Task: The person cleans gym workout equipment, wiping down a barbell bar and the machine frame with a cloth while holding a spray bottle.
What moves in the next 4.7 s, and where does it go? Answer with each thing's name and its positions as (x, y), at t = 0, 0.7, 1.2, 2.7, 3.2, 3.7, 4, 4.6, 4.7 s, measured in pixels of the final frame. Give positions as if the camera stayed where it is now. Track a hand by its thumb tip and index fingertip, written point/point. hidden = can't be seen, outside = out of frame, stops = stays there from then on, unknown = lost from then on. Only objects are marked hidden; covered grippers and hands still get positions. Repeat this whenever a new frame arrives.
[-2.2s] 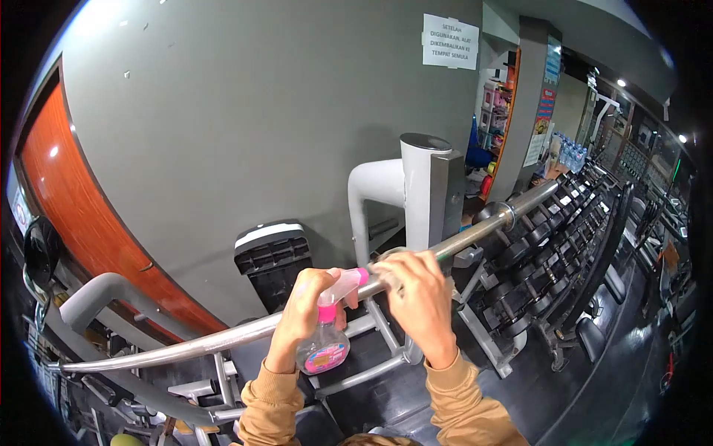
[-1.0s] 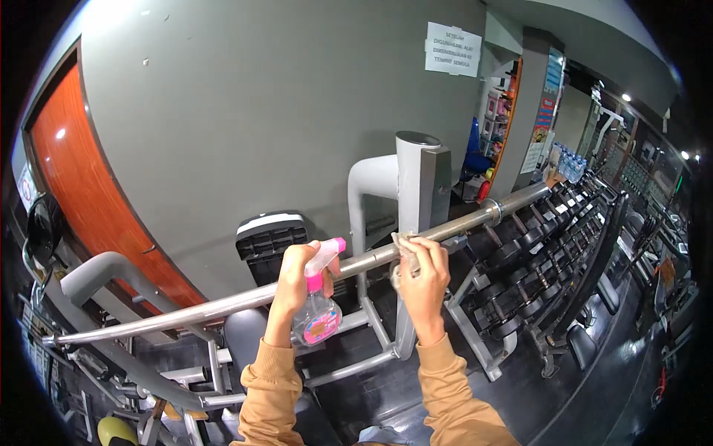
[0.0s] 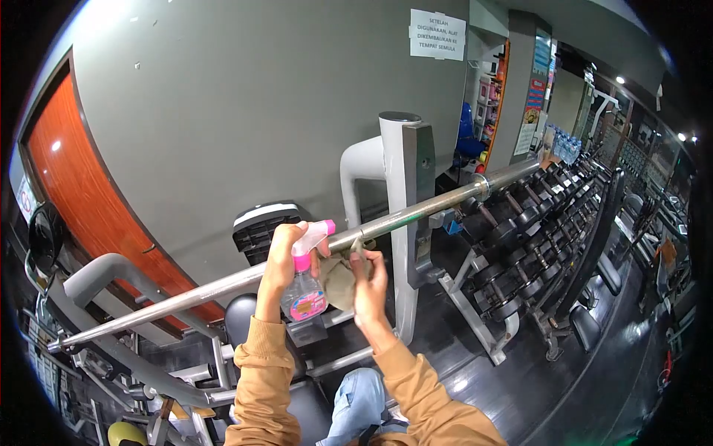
clear spray bottle with pink nozzle: (303, 281) (304, 281) (353, 264) (384, 242) (385, 241) (405, 234) stops
beige cloth: (343, 279) (347, 285) (458, 254) (417, 214) (473, 195) (471, 192) (481, 216) (461, 219) (457, 223)
left hand: (302, 222)/(324, 249) (313, 225)/(328, 251) (385, 207)/(385, 234) (356, 193)/(384, 217) (365, 196)/(388, 220) (396, 187)/(411, 210) (393, 192)/(409, 214) (391, 195)/(404, 218) (391, 195)/(404, 218)
right hand: (356, 255)/(358, 254) (352, 259)/(357, 255) (470, 238)/(467, 221) (418, 218)/(411, 214) (467, 198)/(456, 192) (474, 202)/(471, 192) (475, 208)/(476, 194) (461, 215)/(468, 207) (464, 211)/(469, 208)

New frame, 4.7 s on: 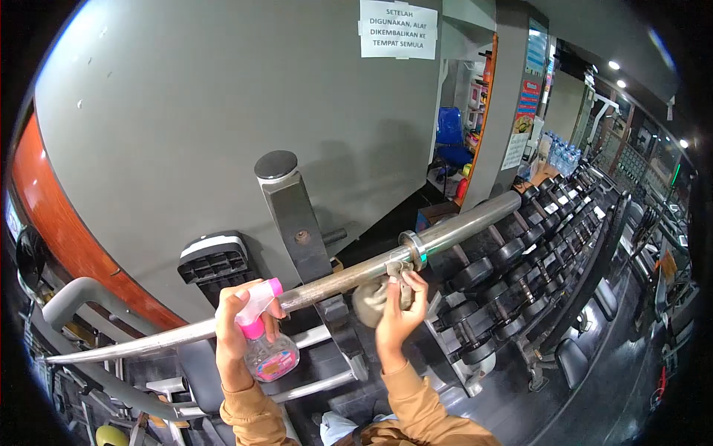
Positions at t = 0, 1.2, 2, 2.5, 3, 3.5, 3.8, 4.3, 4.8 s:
clear spray bottle with pink nozzle: (263, 341) (261, 339) (215, 350) (218, 350) (227, 350) (264, 319) (260, 315) (261, 331) (258, 330)
beige cloth: (379, 297) (356, 294) (297, 303) (264, 307) (340, 278) (346, 261) (352, 241) (300, 243) (311, 205)
left hand: (240, 292)/(275, 309) (225, 292)/(269, 304) (179, 302)/(222, 321) (188, 302)/(228, 313) (208, 290)/(240, 310) (250, 228)/(278, 255) (240, 229)/(270, 261) (232, 268)/(270, 291) (231, 267)/(269, 291)
right hand: (391, 280)/(399, 275) (364, 307)/(356, 291) (301, 303)/(310, 300) (268, 295)/(261, 286) (331, 260)/(326, 246) (346, 252)/(341, 232) (349, 235)/(350, 210) (315, 260)/(298, 240) (318, 207)/(298, 185)

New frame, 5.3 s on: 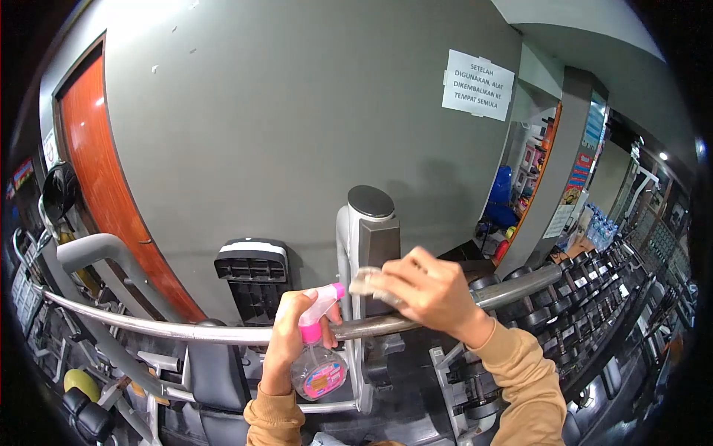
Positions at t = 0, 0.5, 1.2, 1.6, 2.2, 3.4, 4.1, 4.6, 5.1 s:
clear spray bottle with pink nozzle: (315, 352) (317, 353) (316, 354) (314, 354) (315, 355) (313, 350) (256, 354) (262, 336) (263, 337)
beige cloth: (372, 284) (392, 287) (389, 298) (371, 311) (403, 290) (430, 311) (356, 313) (356, 292) (359, 287)
left hand: (309, 291)/(335, 318) (293, 291)/(340, 312) (297, 293)/(337, 318) (300, 290)/(338, 317) (304, 292)/(338, 319) (299, 280)/(328, 308) (269, 292)/(290, 323) (281, 308)/(285, 326) (284, 315)/(284, 326)
right hand: (383, 291)/(377, 277) (402, 294)/(393, 278) (400, 304)/(391, 293) (388, 316)/(377, 307) (416, 299)/(409, 289) (428, 317)/(420, 300) (366, 314)/(370, 311) (365, 298)/(369, 294) (367, 308)/(371, 307)

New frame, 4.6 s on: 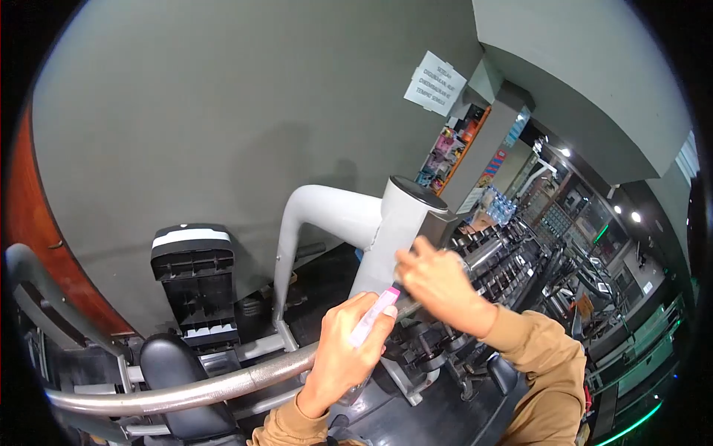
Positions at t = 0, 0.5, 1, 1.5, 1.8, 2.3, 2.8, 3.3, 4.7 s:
clear spray bottle with pink nozzle: (364, 346) (361, 346) (369, 362) (390, 241) (333, 253) (337, 251) (327, 229) (310, 214) (302, 222)
beige cloth: (401, 275) (418, 270) (438, 264) (475, 256) (473, 251) (466, 260) (456, 228) (445, 201) (454, 204)
left hand: (391, 308)/(383, 325) (389, 314)/(379, 326) (379, 303)/(393, 314) (475, 145)/(452, 176) (406, 185)/(399, 197) (387, 198)/(384, 216) (366, 173)/(366, 207) (331, 148)/(344, 176) (328, 160)/(335, 195)
right hand: (413, 279)/(415, 276) (414, 287)/(417, 286) (449, 274)/(447, 264) (467, 254)/(468, 240) (468, 248)/(468, 234) (464, 263)/(464, 247) (422, 221)/(429, 221) (387, 186)/(391, 187) (396, 215)/(399, 216)

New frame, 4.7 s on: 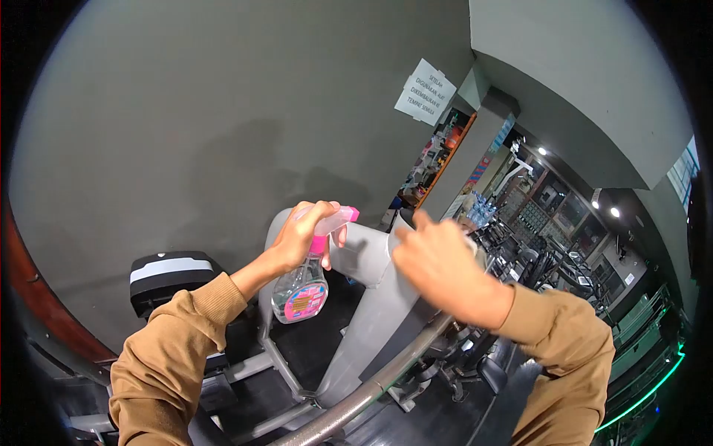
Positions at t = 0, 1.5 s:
beige cloth: (472, 248) (464, 263)
left hand: (334, 200)/(341, 239) (342, 218)/(350, 251)
right hand: (411, 259)/(413, 260) (410, 289)/(418, 289)

